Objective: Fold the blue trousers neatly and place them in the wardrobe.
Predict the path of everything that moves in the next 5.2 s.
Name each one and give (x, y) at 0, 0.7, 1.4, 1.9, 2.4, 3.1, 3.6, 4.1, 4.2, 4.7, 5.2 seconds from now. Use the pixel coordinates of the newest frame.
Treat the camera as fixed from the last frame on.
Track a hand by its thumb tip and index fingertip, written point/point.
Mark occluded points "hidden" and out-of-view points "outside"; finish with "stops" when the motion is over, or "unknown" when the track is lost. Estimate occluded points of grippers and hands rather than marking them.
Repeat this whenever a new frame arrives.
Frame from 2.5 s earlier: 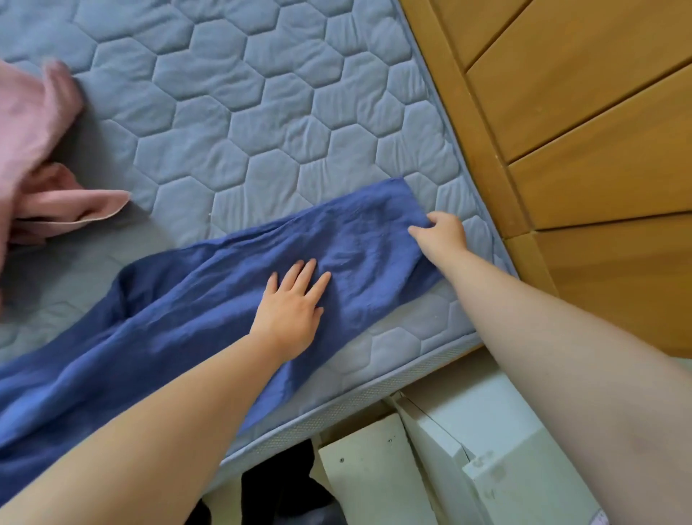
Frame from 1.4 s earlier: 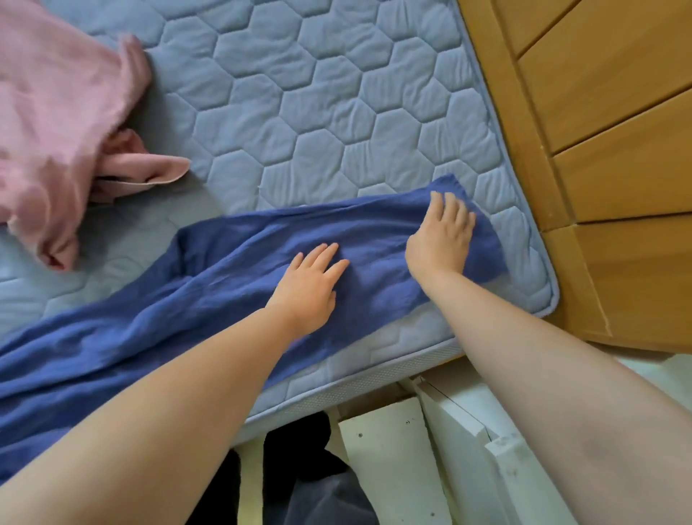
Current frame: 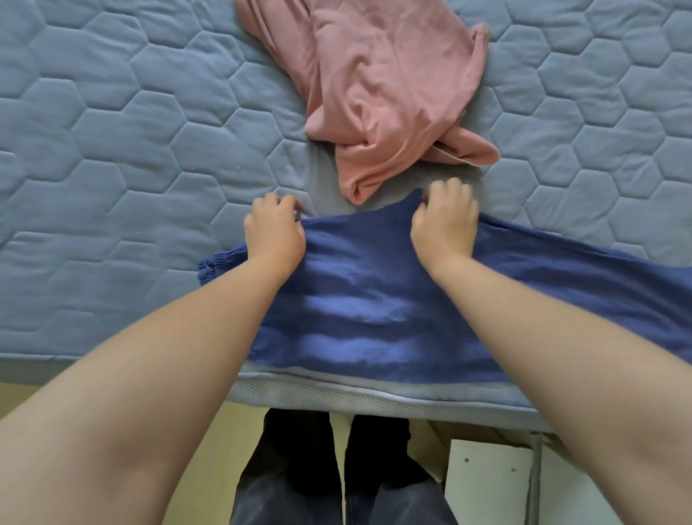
blue trousers: (400, 298) (410, 280) (510, 292) (517, 280) (563, 305) (577, 302) (575, 293) (664, 315) (666, 360) (662, 317) outside
left hand: (292, 217)/(290, 210) (247, 305)/(237, 288) (349, 288)/(335, 272) (384, 295)/(383, 296) (500, 305)/(496, 272) (502, 224)/(475, 228) (497, 232)/(460, 232) (640, 299)/(618, 286) outside (674, 320)/(605, 304) outside
right hand: (429, 207)/(431, 202) (291, 290)/(287, 281) (412, 267)/(426, 274) (496, 295)/(493, 300) (591, 294)/(573, 309) (485, 370)/(500, 334) (534, 334)/(526, 320) (682, 339)/(662, 336) outside (690, 334)/outside outside

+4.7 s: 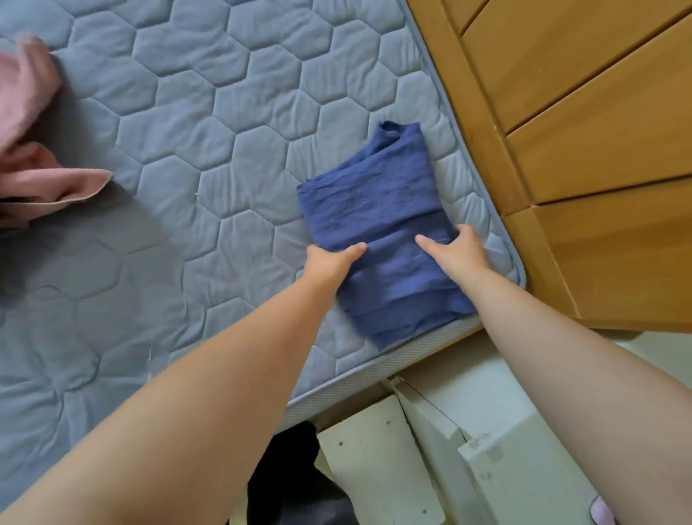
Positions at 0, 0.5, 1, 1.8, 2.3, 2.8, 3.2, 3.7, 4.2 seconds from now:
blue trousers: (387, 233) (368, 201) (314, 284) (322, 283) (310, 249) (310, 295) (305, 300) (311, 300) (339, 356)
left hand: (374, 239)/(344, 246) (328, 167)/(328, 155) (263, 336)/(256, 318) (289, 240)/(273, 196) (261, 171)/(267, 154) (246, 314)/(255, 307) (285, 286)/(271, 311) (278, 291)/(268, 289) (286, 316)/(286, 301)
right hand: (415, 235)/(446, 230) (397, 173)/(388, 183) (355, 326)/(366, 330) (330, 174)/(353, 172) (358, 189)/(371, 185) (368, 309)/(366, 303) (317, 285)/(323, 262) (334, 286)/(341, 287) (404, 354)/(379, 355)

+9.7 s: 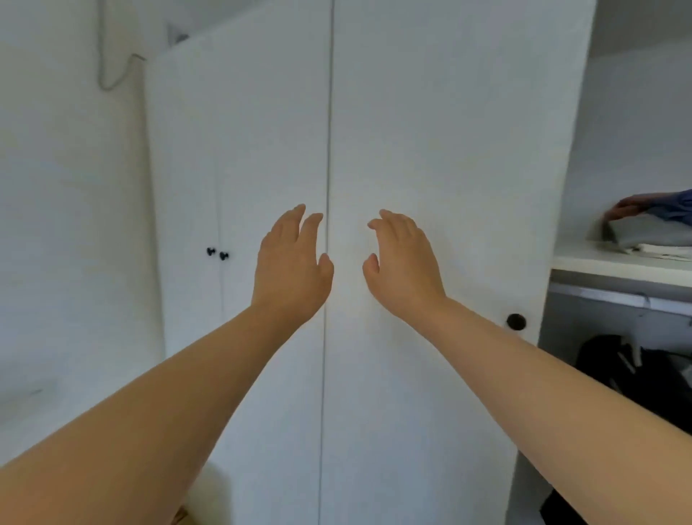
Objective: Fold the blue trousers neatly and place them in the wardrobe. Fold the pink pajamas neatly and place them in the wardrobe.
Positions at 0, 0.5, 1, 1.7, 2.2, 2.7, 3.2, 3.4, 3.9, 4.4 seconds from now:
left hand: (322, 252)/(314, 210) outside unknown
right hand: (375, 252)/(373, 220) outside unknown

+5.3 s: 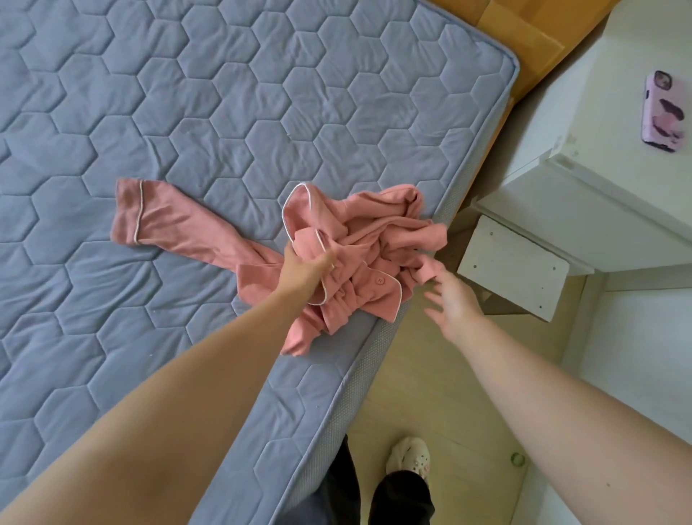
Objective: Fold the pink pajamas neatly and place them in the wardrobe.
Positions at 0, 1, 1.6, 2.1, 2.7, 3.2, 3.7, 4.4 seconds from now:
pink pajama top: (341, 260) (440, 308) hidden hidden (460, 73) (271, 178) (284, 196) (286, 201)
left hand: (338, 244)/(317, 244) (441, 289)/(436, 257) unknown
right hand: (428, 267)/(425, 270) (475, 262)/(475, 257) unknown

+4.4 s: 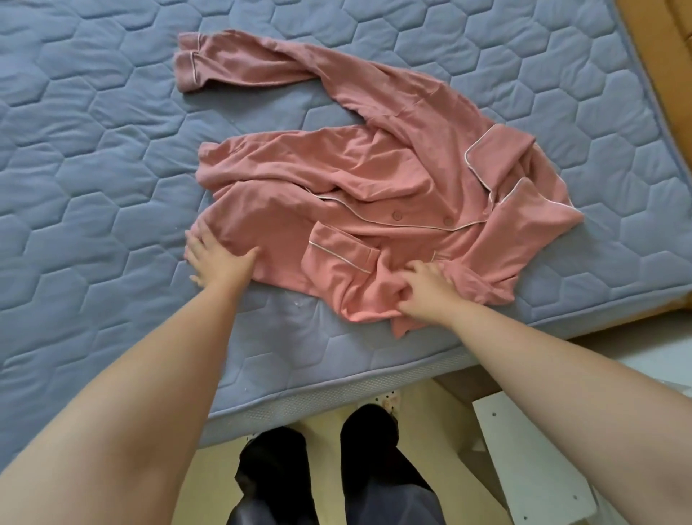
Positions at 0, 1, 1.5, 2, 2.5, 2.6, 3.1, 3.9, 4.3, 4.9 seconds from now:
pink pajama top: (378, 206) (352, 238) (356, 232) (350, 232) (339, 219) (339, 219) (344, 219) (321, 219) (331, 226) (321, 277)
left hand: (260, 249)/(200, 221) (218, 428)/(227, 418) (252, 304)/(251, 305) (207, 308)/(216, 313) (242, 262)/(247, 269) (218, 252)/(218, 279) (235, 182)/(243, 183) (207, 338)/(215, 328) (230, 371)/(237, 364) (203, 442)/(205, 428)
right hand: (398, 303)/(391, 276) (328, 376)/(326, 360) (312, 363)/(310, 325) (326, 311)/(330, 295) (310, 277)/(306, 255) (306, 264)/(306, 245) (281, 247)/(282, 227) (227, 287)/(220, 293) (267, 376)/(271, 354) (304, 455)/(293, 437)

